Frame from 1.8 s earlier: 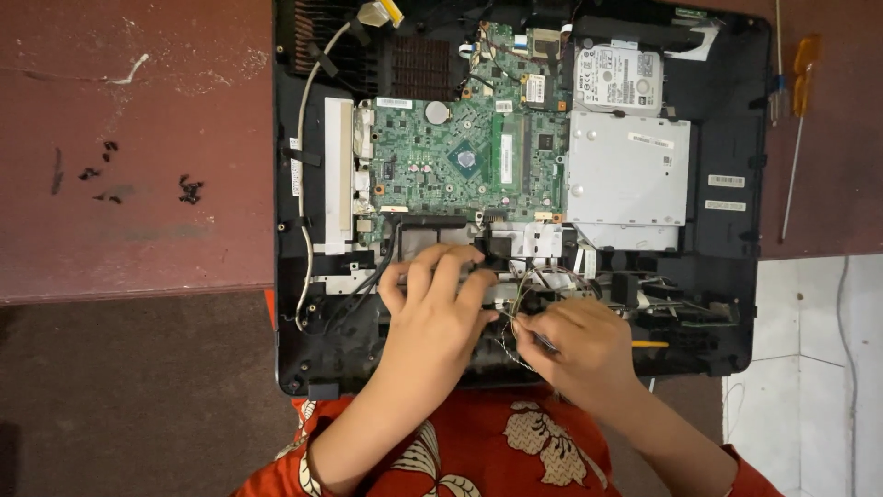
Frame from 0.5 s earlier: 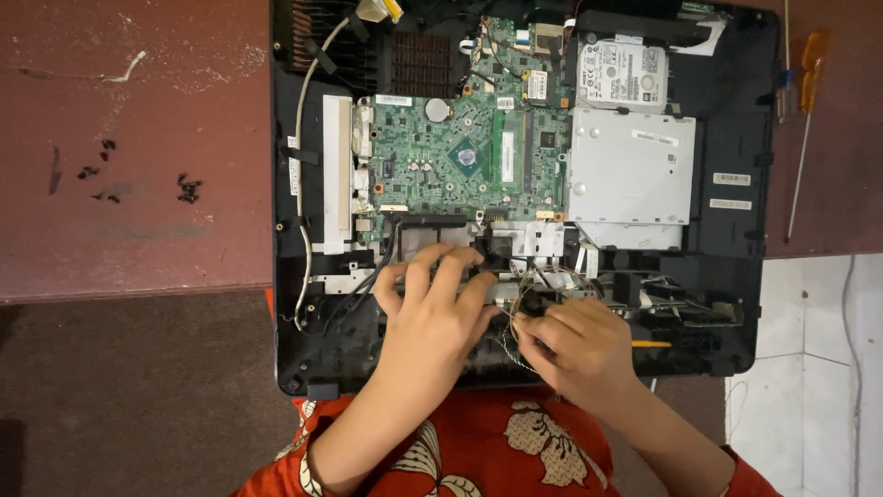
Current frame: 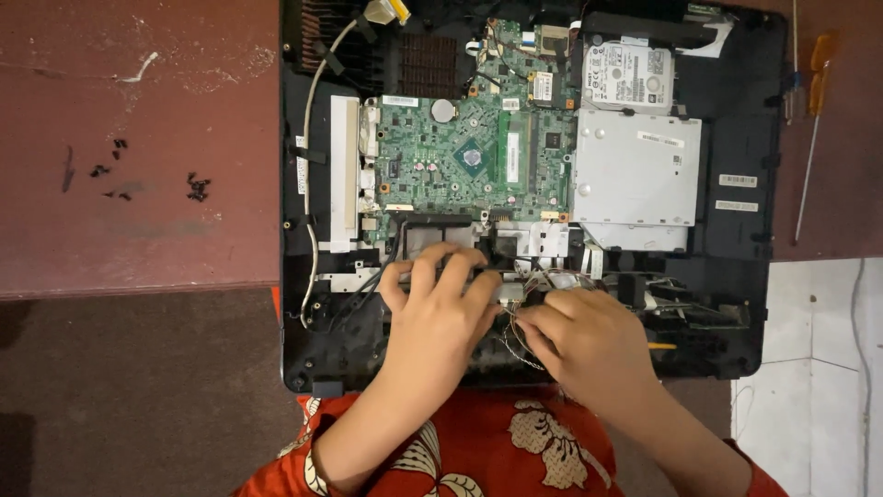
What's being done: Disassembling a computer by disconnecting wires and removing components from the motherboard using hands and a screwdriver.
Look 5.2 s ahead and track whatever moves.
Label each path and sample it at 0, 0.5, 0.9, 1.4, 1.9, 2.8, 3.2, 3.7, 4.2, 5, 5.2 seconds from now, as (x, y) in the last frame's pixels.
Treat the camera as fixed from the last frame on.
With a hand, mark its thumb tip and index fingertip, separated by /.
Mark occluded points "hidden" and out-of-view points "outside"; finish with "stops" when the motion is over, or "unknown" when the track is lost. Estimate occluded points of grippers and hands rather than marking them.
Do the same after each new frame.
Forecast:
thin multicolored wire bundle with white connector: (526, 298) (519, 339) (525, 340) (531, 338) (529, 340) (531, 339) (529, 340) (526, 340) (517, 337) stops
right hand: (522, 322)/(528, 320) (514, 310)/(515, 290) (512, 302)/(509, 285) (507, 312)/(508, 290) (510, 310)/(513, 300) (513, 305)/(510, 287) (511, 303)/(506, 285) (520, 309)/(518, 303) (513, 308)/(520, 311) stops

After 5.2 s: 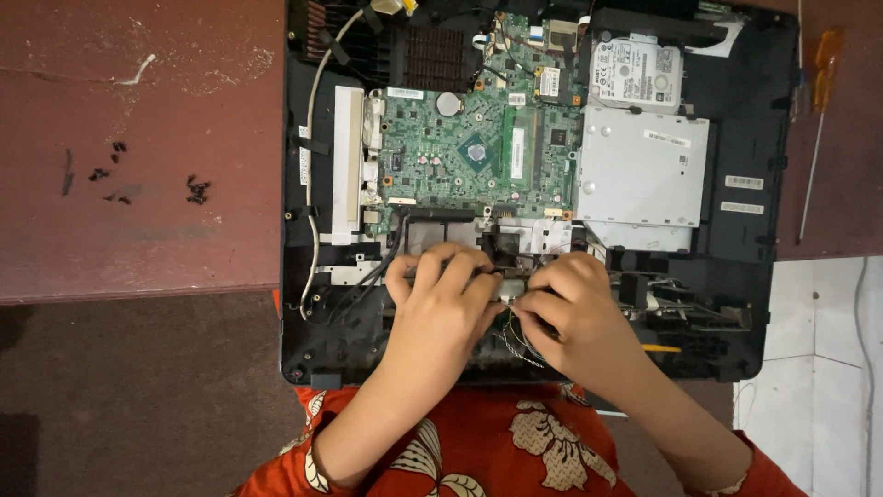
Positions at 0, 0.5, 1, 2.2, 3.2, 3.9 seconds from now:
thin multicolored wire bundle with white connector: (517, 335) (518, 333) (524, 331) (541, 333) (554, 314) (554, 288)
left hand: (495, 303)/(494, 281) (496, 301)/(493, 281) (498, 295)/(490, 288) (525, 325)/(518, 322) (514, 329)/(508, 337) (494, 311)/(492, 320)
right hand: (517, 311)/(522, 314) (517, 309)/(521, 310) (515, 300)/(512, 283) (549, 307)/(547, 337) (689, 275)/(658, 249) (607, 329)/(605, 311)

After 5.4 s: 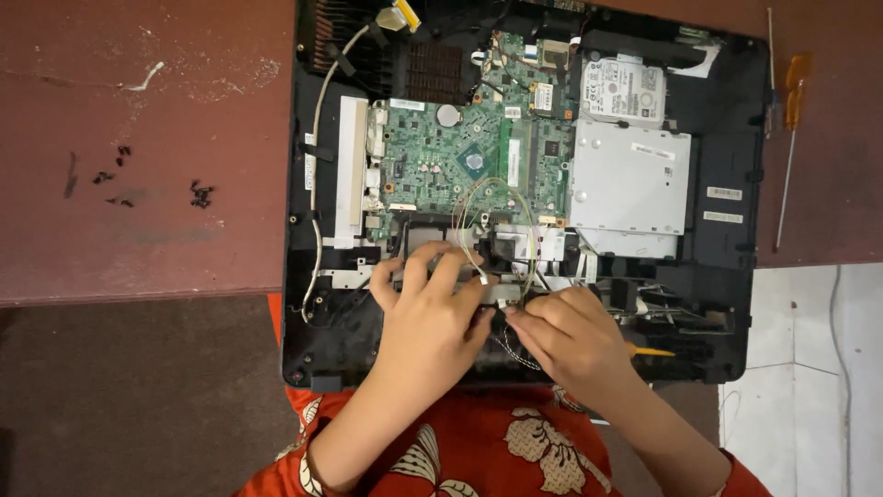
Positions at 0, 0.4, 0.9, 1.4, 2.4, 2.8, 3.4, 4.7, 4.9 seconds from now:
right hand: (512, 321)/(515, 315) (511, 317)/(518, 319) (511, 317)/(511, 318) (511, 319)/(513, 308) (521, 319)/(512, 313) (513, 319)/(510, 315) (512, 317)/(511, 315) (507, 302)/(509, 295) (511, 298)/(509, 291)

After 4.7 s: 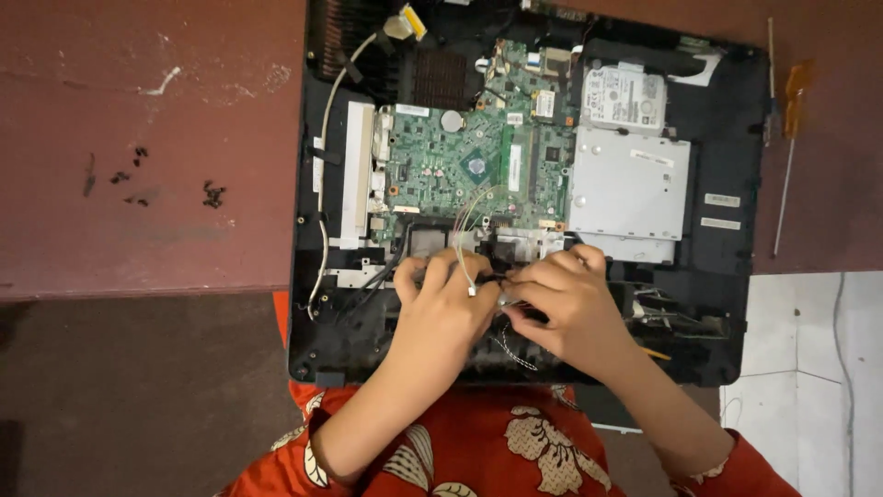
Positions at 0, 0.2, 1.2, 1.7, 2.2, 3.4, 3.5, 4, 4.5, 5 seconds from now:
thin multicolored wire bundle with white connector: (472, 213) (472, 213) (544, 307) (575, 348) (517, 368) (513, 335) (512, 339) (509, 341) (520, 343) (515, 347)
left hand: (490, 298)/(484, 302) (488, 298)/(484, 297) (369, 339)/(375, 311) (474, 319)/(522, 295) (465, 318)/(510, 314) (464, 295)/(474, 284) (464, 300)/(476, 287) (476, 283)/(474, 284) (475, 325)/(483, 304) (496, 345)/(493, 325)

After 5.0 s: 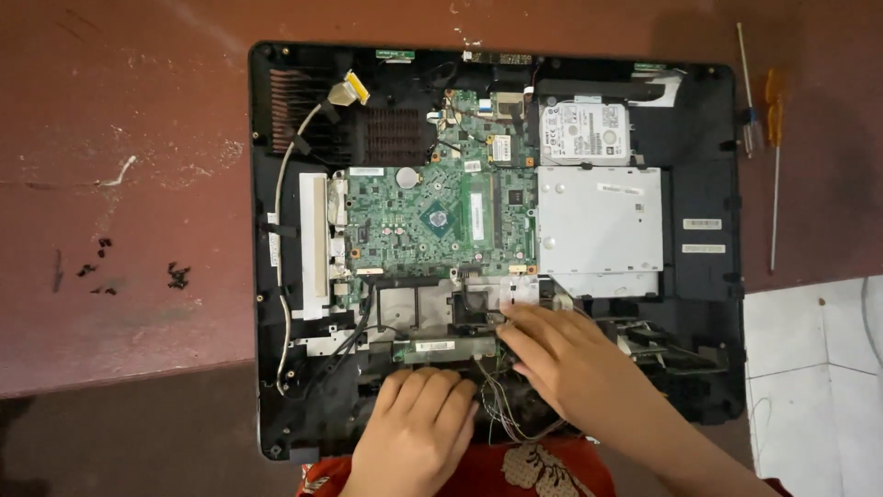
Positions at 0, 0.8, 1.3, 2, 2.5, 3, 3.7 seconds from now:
thin multicolored wire bundle with white connector: (502, 400) (589, 342) (560, 393) (633, 283) stops
orange screwdriver with red cap: (608, 389) (608, 389) (608, 389) (608, 389) (608, 389) (597, 382) (583, 373)
left hand: (477, 408)/(472, 386) (475, 404)/(473, 373) (439, 368)/(447, 335) (326, 401)/(304, 363) (310, 398)/(302, 371) (311, 397)/(305, 372) (307, 393)/(309, 370)
right hand: (520, 369)/(501, 330) (852, 296)/(861, 302) (633, 330)/(630, 300) (485, 355)/(492, 350) (414, 348)/(394, 331) (406, 349)/(363, 272) (579, 396)/(584, 384)

